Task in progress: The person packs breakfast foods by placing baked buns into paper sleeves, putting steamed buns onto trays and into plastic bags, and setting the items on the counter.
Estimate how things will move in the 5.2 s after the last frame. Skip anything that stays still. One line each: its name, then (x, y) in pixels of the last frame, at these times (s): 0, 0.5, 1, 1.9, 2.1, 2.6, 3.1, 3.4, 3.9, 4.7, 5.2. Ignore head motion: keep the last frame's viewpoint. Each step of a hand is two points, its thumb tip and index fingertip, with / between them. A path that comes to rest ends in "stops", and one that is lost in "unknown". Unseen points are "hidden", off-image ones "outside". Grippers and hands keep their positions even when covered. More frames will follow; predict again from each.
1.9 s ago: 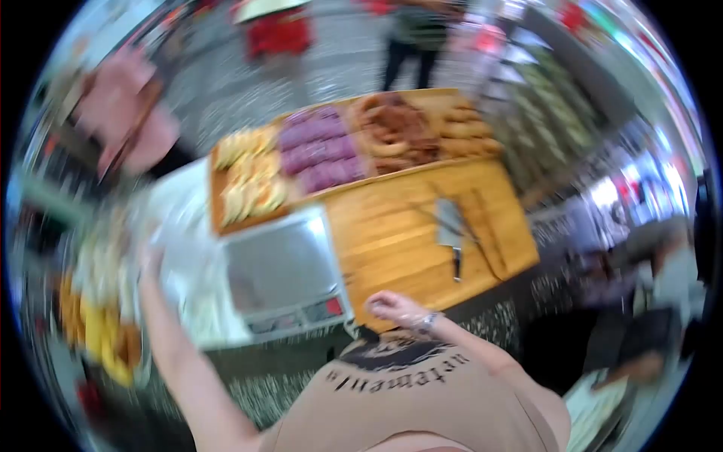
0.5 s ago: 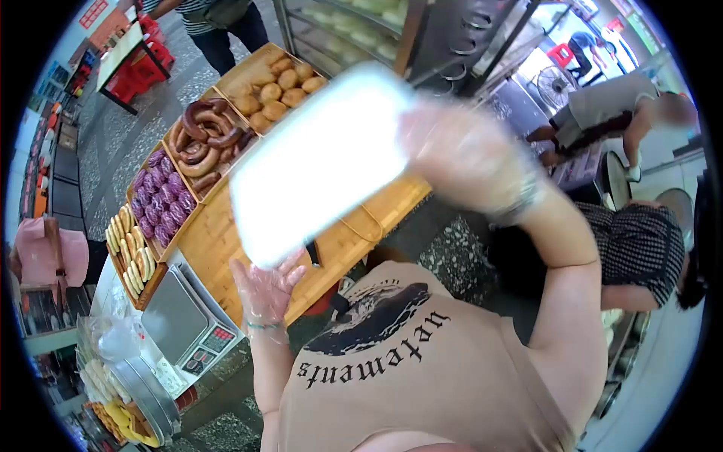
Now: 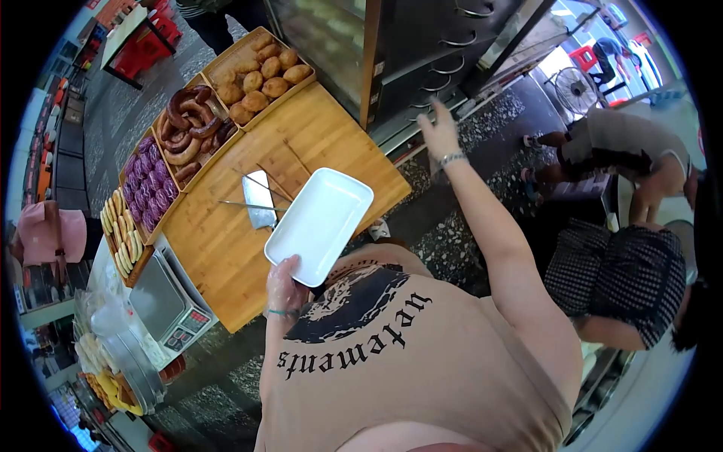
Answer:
white rectangular tray: (320, 226) (343, 195) (373, 161) (407, 154) (408, 161) (405, 154) (405, 160) (403, 163) (397, 166) (387, 156) (374, 163)
perforated metal steamer drawer: (435, 122) (429, 68) (458, 109) stops
white pleated steamed bun: hidden hidden (448, 112) (382, 166) (378, 171) (380, 164) (385, 166) (375, 182) (366, 182) (364, 174) (356, 177)
white pleated steamed bun: hidden hidden (470, 110) (470, 110) (471, 116) (464, 127) (417, 156) (408, 159) (393, 166) (395, 150) (385, 156)
white pleated steamed bun: hidden hidden (435, 95) (435, 95) (435, 95) (435, 95) (435, 95) (435, 95) (435, 94) (446, 127) (398, 136)
left hand: (297, 259)/(293, 243) (324, 235)/(319, 223) (342, 197)/(334, 186) (354, 157)/(366, 155) (351, 164)/(365, 158) (350, 160)/(365, 156) (354, 157)/(367, 155) (347, 163)/(368, 161) (338, 170)/(355, 165) (332, 169)/(349, 162) (321, 171)/(340, 163)
right hand: (421, 119)/(433, 101) (432, 81)/(440, 75) (502, 126)/(502, 123) (417, 119)/(417, 110) (472, 109)/(477, 105) (464, 118)/(468, 109) (407, 147)/(399, 129) (396, 188)/(376, 162) (434, 84)/(439, 78) (451, 144)/(442, 108) (399, 153)/(383, 109)

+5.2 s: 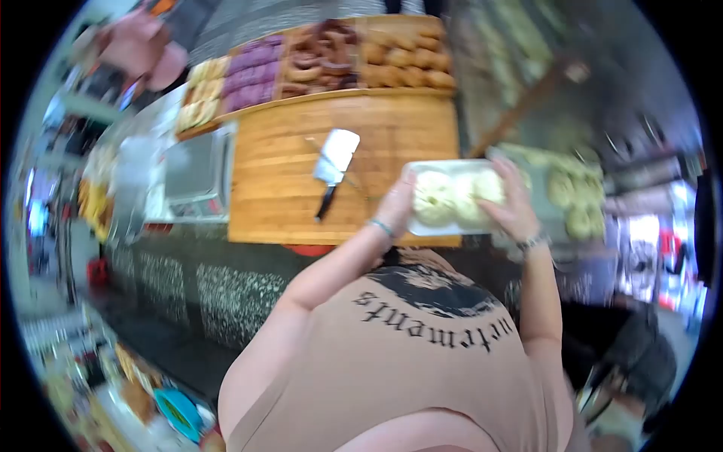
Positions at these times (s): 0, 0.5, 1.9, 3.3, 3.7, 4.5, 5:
white rectangular tray: (458, 198) (443, 186) (286, 168) (255, 151) stops
white pleated steamed bun: (433, 198) (417, 191) (272, 188) (251, 166) stops
white pleated steamed bun: (467, 199) (450, 186) (285, 162) (254, 146) stops
white pleated steamed bun: (489, 192) (480, 177) (298, 140) (255, 131) stops
left hand: (410, 172)/(429, 177) (387, 166)/(411, 173) (240, 185)/(260, 178) (267, 197)/(282, 210) (227, 187)/(237, 201) (204, 186)/(207, 191) (182, 198)/(197, 216)
right hand: (482, 205)/(495, 162) (616, 243)/(621, 240) (397, 173)/(398, 166) (257, 199)/(259, 203) (247, 188)/(244, 202) (185, 188)/(182, 193) (191, 198)/(188, 204)

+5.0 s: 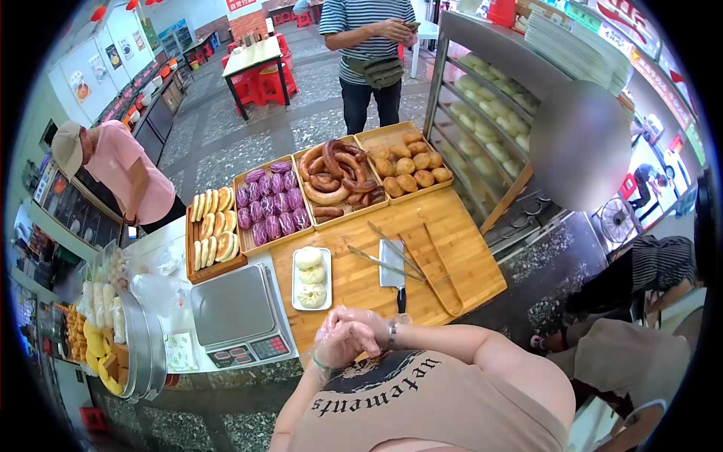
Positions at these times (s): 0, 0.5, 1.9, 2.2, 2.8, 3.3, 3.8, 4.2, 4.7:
left hand: (340, 324)/(366, 337) (291, 298)/(298, 284) (364, 329)/(380, 329) (350, 315)/(365, 316) (378, 336)/(376, 304) (361, 320)/(339, 292) (346, 305)/(356, 310) (347, 307)/(359, 315) (338, 315)/(352, 330)
right hand: (338, 324)/(328, 334) (325, 314)/(303, 329) (346, 359)/(345, 371) (341, 343)/(329, 341) (341, 345)/(332, 334) (348, 354)/(326, 298) (344, 328)/(323, 321) (341, 316)/(337, 321) (328, 320)/(323, 331)

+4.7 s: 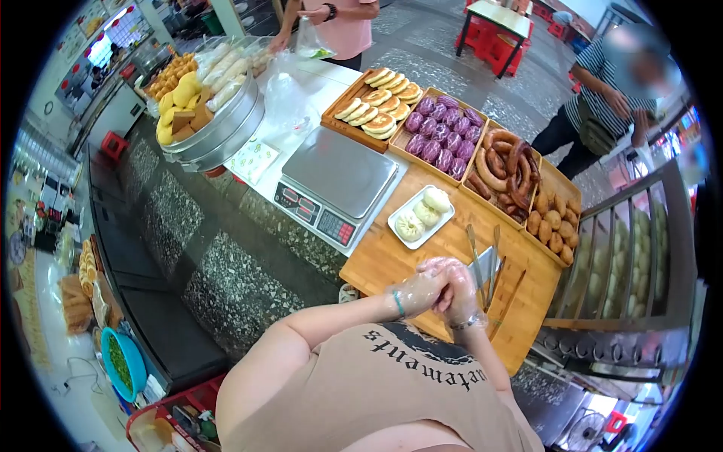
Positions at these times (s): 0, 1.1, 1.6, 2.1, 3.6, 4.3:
left hand: (455, 272)/(448, 293) (224, 160)/(227, 166) (259, 122)/(260, 133) (287, 88)/(290, 78) (141, 171)/(145, 171) (88, 205)/(90, 206)
right hand: (450, 269)/(435, 272) (241, 156)/(241, 160) (255, 123)/(254, 124) (261, 128)/(265, 131) (149, 162)/(152, 165) (94, 192)/(95, 193)

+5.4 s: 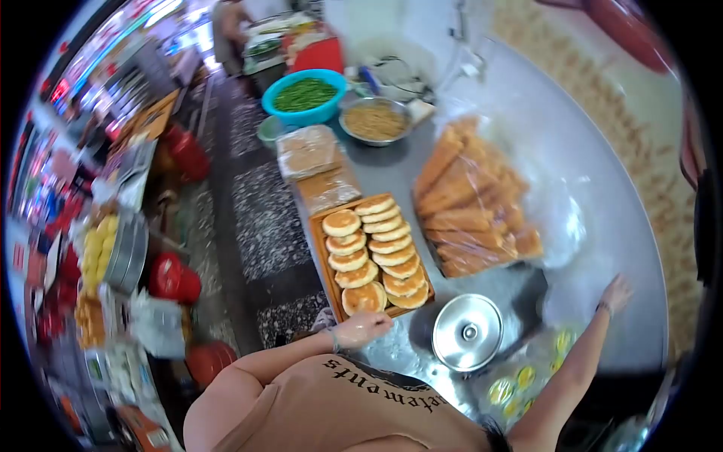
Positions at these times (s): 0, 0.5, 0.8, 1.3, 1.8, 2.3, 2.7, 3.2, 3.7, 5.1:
bundle of clear plastic bags: (578, 296) (593, 297) (486, 245) (215, 146) (136, 140) (107, 154) (102, 174) stops
thin clear plastic bag: (106, 191) (106, 191) (106, 191) (106, 191) (106, 191) (106, 191) (106, 191) (106, 191) (89, 204) (97, 176)
left hand: (390, 329)/(390, 328) (370, 343)/(373, 339) unknown
right hand: (610, 279)/(618, 281) (627, 289)/(637, 288) unknown

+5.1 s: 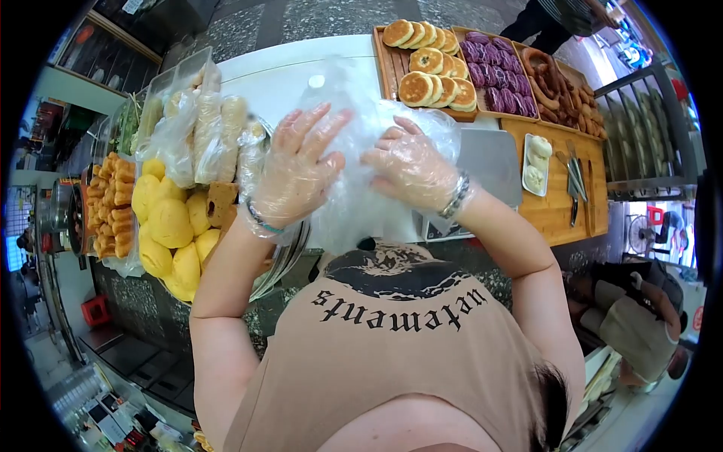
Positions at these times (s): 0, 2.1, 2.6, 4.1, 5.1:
white rectangular tray: (535, 165) (535, 165) (541, 165) (338, 75) (338, 75)
white pleated steamed bun: (533, 177) (533, 177) (543, 181) (353, 77) (353, 77)
white pleated steamed bun: (537, 160) (537, 160) (544, 160) (332, 71) (332, 71)
white pleated steamed bun: (540, 148) (540, 148) (543, 146) (318, 68) (318, 68)
bundle of clear plastic bags: (412, 141) (372, 148) (364, 152) (392, 146) (392, 146)
left hand: (322, 161)/(330, 158) (328, 165)/(326, 155) (321, 170)/(322, 168) (337, 133)/(312, 110) (275, 87)/(276, 87)
right hand: (377, 179)/(374, 159) (541, 187)/(539, 184) (537, 187)/(536, 184) (465, 47)/(447, 40) (469, 94)/(464, 75)

